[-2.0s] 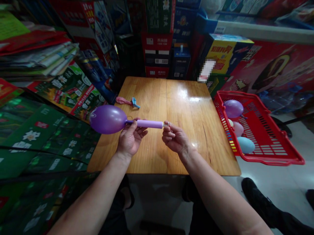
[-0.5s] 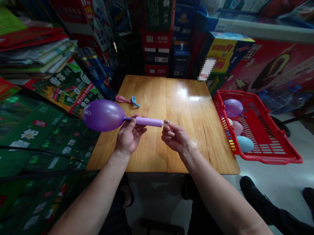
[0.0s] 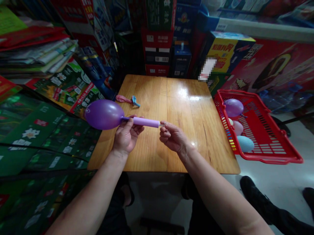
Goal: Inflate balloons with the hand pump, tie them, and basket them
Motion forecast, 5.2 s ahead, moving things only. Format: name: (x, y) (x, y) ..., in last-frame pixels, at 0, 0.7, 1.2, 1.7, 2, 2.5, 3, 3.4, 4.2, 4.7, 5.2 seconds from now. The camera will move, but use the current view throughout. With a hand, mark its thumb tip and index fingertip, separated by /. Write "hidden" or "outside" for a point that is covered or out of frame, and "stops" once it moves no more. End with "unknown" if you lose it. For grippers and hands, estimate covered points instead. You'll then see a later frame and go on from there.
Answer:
purple balloon with white flower print: (104, 114) (60, 113) (68, 118) (67, 121) (76, 124) (106, 129) (110, 132) (137, 125) (118, 169) (85, 165) (78, 167)
lilac hand pump: (146, 122) (157, 117) (145, 115) (141, 113) (137, 114) stops
left hand: (133, 118)/(136, 115) (103, 113)/(106, 112) (101, 117)/(104, 117) (101, 122)/(104, 120) (110, 129)/(113, 127) (139, 134)/(141, 127) (142, 137)/(146, 136) (140, 153)/(146, 144) (124, 158)/(131, 151) (87, 141)/(93, 138) (76, 140)/(83, 139)
right hand: (166, 122)/(164, 121) (163, 120)/(165, 122) (145, 121)/(148, 118) (141, 121)/(144, 114) (132, 134)/(134, 136) (141, 132)/(139, 136) (141, 135)/(144, 140) (142, 142)/(144, 147) (126, 150)/(132, 154) (119, 123)/(121, 126) unknown

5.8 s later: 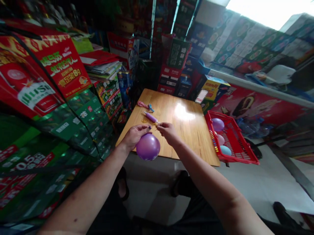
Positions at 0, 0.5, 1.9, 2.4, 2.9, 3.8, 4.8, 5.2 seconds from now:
purple balloon with white flower print: (148, 147) (168, 191) (168, 206) (169, 202) (172, 196) (168, 182) (166, 198) (169, 201)
yellow rubber band: (154, 125) (172, 165) hidden (174, 172) (173, 167) hidden hidden (170, 177)
left hand: (150, 129)/(151, 128) (172, 165)/(169, 163) (174, 177)/(171, 173) (169, 170)/(165, 167) (172, 169)/(169, 165) (174, 176)/(173, 171) (170, 177)/(168, 171) (170, 174)/(169, 172)
right hand: (156, 127)/(157, 129) (176, 166)/(175, 166) (172, 178)/(174, 182) (180, 172)/(185, 176) (175, 164)/(176, 165) (172, 167)/(173, 168) (170, 176)/(168, 176) (174, 174)/(175, 178)

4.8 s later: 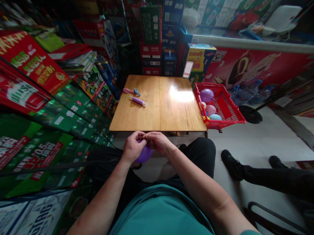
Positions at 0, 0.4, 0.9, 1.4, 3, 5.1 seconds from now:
purple balloon with white flower print: (144, 153) (147, 155) (146, 154) (148, 156) (149, 156) (212, 110)
left hand: (148, 139)/(147, 136) (148, 138)/(149, 137) (143, 135)/(143, 134) (152, 142)/(154, 138) (148, 138)/(147, 135) (218, 108)/(214, 103)
right hand: (145, 137)/(145, 138) (149, 135)/(150, 138) (149, 135)/(154, 139) (150, 134)/(154, 139) (156, 134)/(154, 138) unknown

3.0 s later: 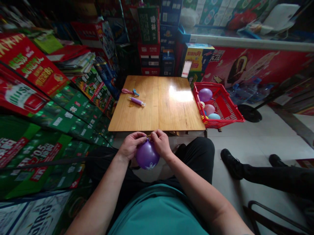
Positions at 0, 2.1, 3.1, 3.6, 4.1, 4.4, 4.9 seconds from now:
purple balloon with white flower print: (147, 155) (211, 109) stops
left hand: (146, 138)/(145, 135) (216, 107)/(212, 102) (137, 143)/(135, 136) (102, 143)/(96, 139) (131, 115)/(130, 113) (127, 105)/(127, 104) (129, 103)/(129, 104)

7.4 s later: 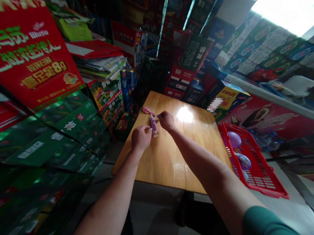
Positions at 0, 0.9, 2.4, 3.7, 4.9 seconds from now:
lilac hand pump: (154, 125) (162, 127) (178, 147) stops
blue balloon: (158, 117) (146, 125) (163, 134) stops
left hand: (153, 129)/(152, 130) (151, 125)/(149, 126) (175, 136)/(171, 136) (175, 137)/(173, 136) (177, 139)/(175, 138)
right hand: (160, 116)/(159, 118) (168, 133)/(167, 133) (194, 152)/(190, 154) stops

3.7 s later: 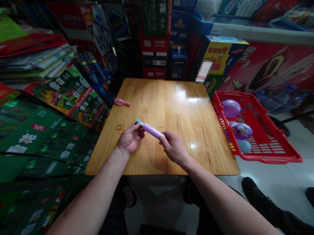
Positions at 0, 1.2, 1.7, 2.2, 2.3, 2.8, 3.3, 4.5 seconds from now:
blue balloon: (139, 123) (136, 122) (135, 121) (137, 123) (136, 122) (134, 125) (132, 122) (129, 119)
left hand: (140, 124)/(139, 123) (140, 126)/(140, 125) (139, 125)/(140, 124) (143, 130)/(145, 126) (143, 130)/(144, 125) (144, 130)/(143, 125) (141, 124)/(141, 120) (141, 123)/(142, 121)
right hand: (160, 136)/(159, 138) (161, 136)/(159, 137) (161, 137)/(160, 134) (164, 137)/(162, 136) (164, 137)/(162, 135) (165, 137)/(163, 131) (166, 131)/(166, 130) (172, 128)/(170, 127)

